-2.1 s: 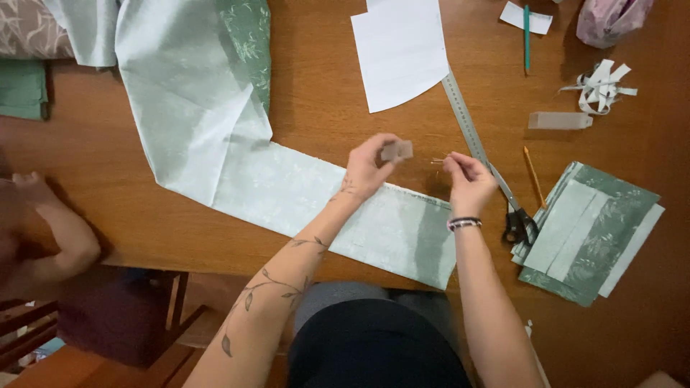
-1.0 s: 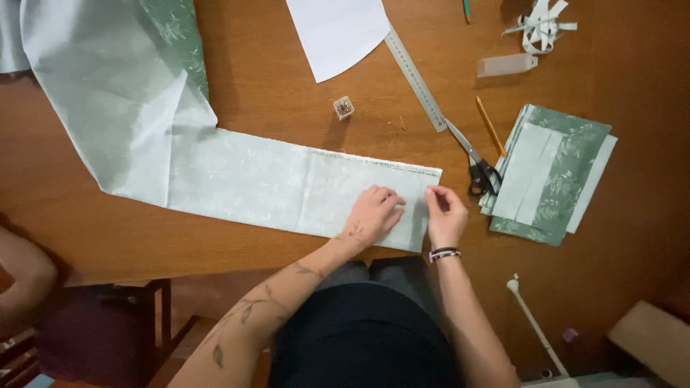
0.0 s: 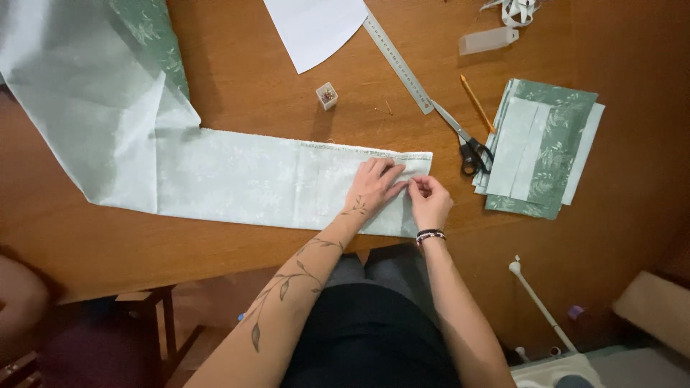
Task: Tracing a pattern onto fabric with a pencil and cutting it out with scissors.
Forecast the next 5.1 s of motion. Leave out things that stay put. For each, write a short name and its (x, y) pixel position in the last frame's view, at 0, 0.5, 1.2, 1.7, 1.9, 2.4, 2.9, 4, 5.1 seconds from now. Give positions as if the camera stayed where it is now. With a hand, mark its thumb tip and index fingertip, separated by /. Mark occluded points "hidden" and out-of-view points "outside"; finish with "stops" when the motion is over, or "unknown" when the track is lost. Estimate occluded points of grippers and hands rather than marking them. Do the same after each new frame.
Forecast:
left hand: (405, 182)/(403, 168) (400, 181)/(403, 170) (400, 195)/(403, 173) (405, 213)/(412, 180) (405, 212)/(411, 179) (391, 203)/(385, 173) (392, 188)/(373, 165) (388, 174)/(367, 160) (394, 181)/(375, 158)
right hand: (411, 183)/(412, 181) (410, 179)/(413, 178) (407, 167)/(414, 166) (391, 111)/(396, 106) (397, 115)/(400, 112) (410, 127)/(416, 128) (384, 161)/(385, 157) (380, 159)/(381, 157) (392, 133)/(399, 122)

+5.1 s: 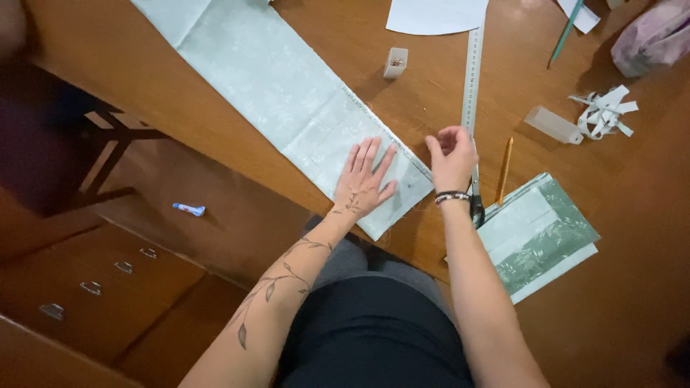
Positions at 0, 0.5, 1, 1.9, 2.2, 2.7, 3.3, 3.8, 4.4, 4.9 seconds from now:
dark-headed sewing pin: hidden hidden (406, 136) (369, 130) (367, 137) stops
left hand: (395, 180)/(396, 147) (388, 181)/(378, 151) (387, 179)/(373, 151) (379, 170)/(368, 146) (376, 170)/(368, 146) (370, 173)/(363, 166) (374, 181)/(364, 162) (379, 179)/(366, 150) (356, 190)/(339, 164) (357, 190)/(339, 163)
right hand: (425, 139)/(437, 135) (433, 140)/(435, 136) (410, 134)/(407, 134) (377, 132)/(375, 129) (370, 137)/(372, 135) (367, 137)/(369, 138) (378, 148)/(368, 137) (418, 130)/(426, 124) (431, 121)/(433, 116) (406, 129)/(411, 123)

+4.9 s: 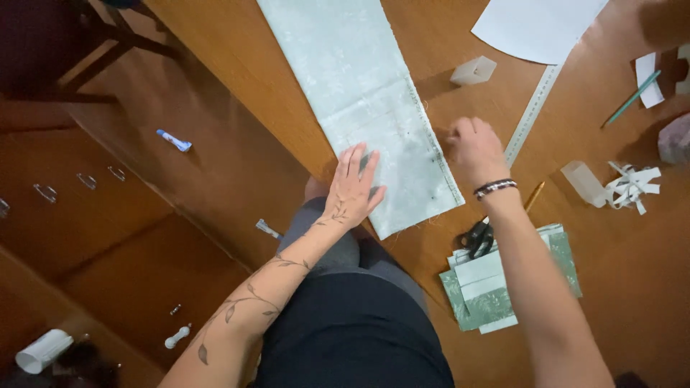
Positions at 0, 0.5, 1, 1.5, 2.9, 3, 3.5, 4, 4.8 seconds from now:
dark-headed sewing pin: (448, 139) (378, 120) (378, 122) (376, 123) stops
left hand: (385, 185)/(378, 153) (385, 177)/(370, 146) (386, 174)/(373, 143) (388, 175)/(376, 142) (344, 162)/(350, 154) (341, 160)/(346, 151) (345, 163)/(354, 149) (347, 164)/(358, 152) (340, 164)/(356, 153)
right hand: (447, 139)/(454, 135) (385, 125)/(383, 122) (383, 125)/(383, 121) (379, 127)/(381, 125) (467, 154)/(468, 151) (455, 173)/(456, 169) (373, 179)/(377, 178) (349, 174)/(352, 175) (353, 163)/(357, 164)

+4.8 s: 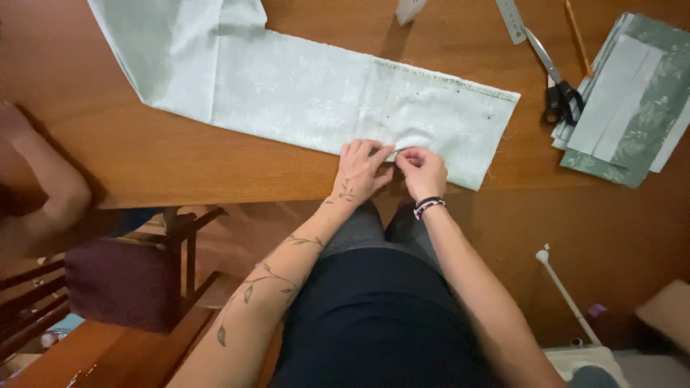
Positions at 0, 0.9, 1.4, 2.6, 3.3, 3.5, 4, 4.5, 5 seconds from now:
small clear plastic pin box: (410, 10) (410, 10) (410, 10) (439, 79) outside outside outside stops
left hand: (389, 169)/(391, 151) (395, 174)/(391, 151) (409, 131)/(403, 95) (438, 91)/(462, 63) outside (456, 4)/outside (472, 156)/(489, 143) (478, 176)/(495, 149) (480, 177)/(491, 153)
right hand: (396, 159)/(399, 156) (417, 159)/(422, 163) (426, 142)/(429, 143) (455, 78)/(461, 73) (460, 107)/(462, 105) (468, 133)/(467, 134) (497, 167)/(499, 167) (478, 175)/(482, 174) (482, 174)/(485, 172)

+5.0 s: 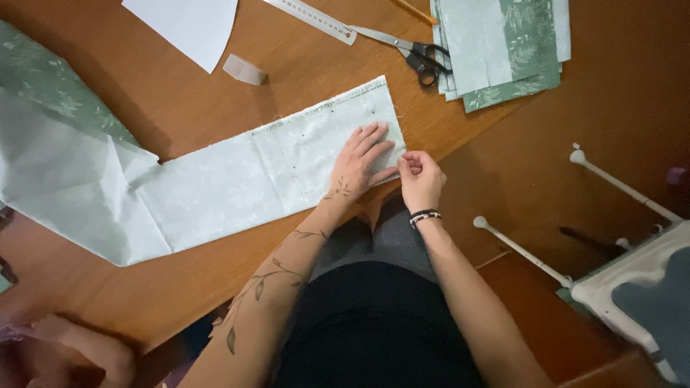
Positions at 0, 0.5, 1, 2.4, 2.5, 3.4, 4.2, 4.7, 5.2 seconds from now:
black-handled scissors: (410, 50) (410, 50) (410, 50) (405, 47) (405, 48) (368, 230) (327, 230) stops
long folded pale green fabric: (167, 186) (167, 186) (167, 186) (167, 186) (167, 186) (167, 186) (176, 199) stops
left hand: (400, 168)/(393, 143) (400, 169)/(391, 144) (396, 170)/(389, 148) (370, 203)/(368, 185) (339, 211)/(339, 203) (314, 199)/(314, 201) (316, 203)/(318, 207) stops
right hand: (402, 162)/(404, 159) (399, 156)/(403, 155) (394, 151)/(401, 150) (430, 74)/(434, 55) (432, 77)/(434, 59) (380, 256)/(388, 248) (316, 247)/(336, 260) stops

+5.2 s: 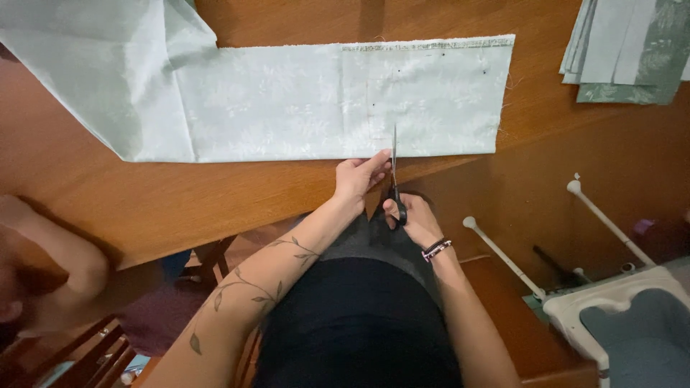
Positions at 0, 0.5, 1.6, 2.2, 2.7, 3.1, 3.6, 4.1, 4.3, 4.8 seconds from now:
black-handled scissors: (395, 185) (396, 189) (396, 175) (395, 165) (394, 165) (393, 165) (413, 168) (425, 143) (422, 137) (419, 136)
long folded pale green fabric: (226, 96) (226, 95) (228, 93) (227, 95) (225, 95) (223, 96) (216, 98) (222, 116) (245, 124) (274, 118)
right hand: (380, 197)/(391, 224) (378, 201)/(395, 226) (381, 185)/(397, 214) (382, 178)/(389, 202) (380, 178)/(390, 203) (381, 179)/(389, 204) (407, 179)/(424, 202) (433, 160)/(464, 154) (429, 151)/(463, 148) (428, 154)/(457, 143)

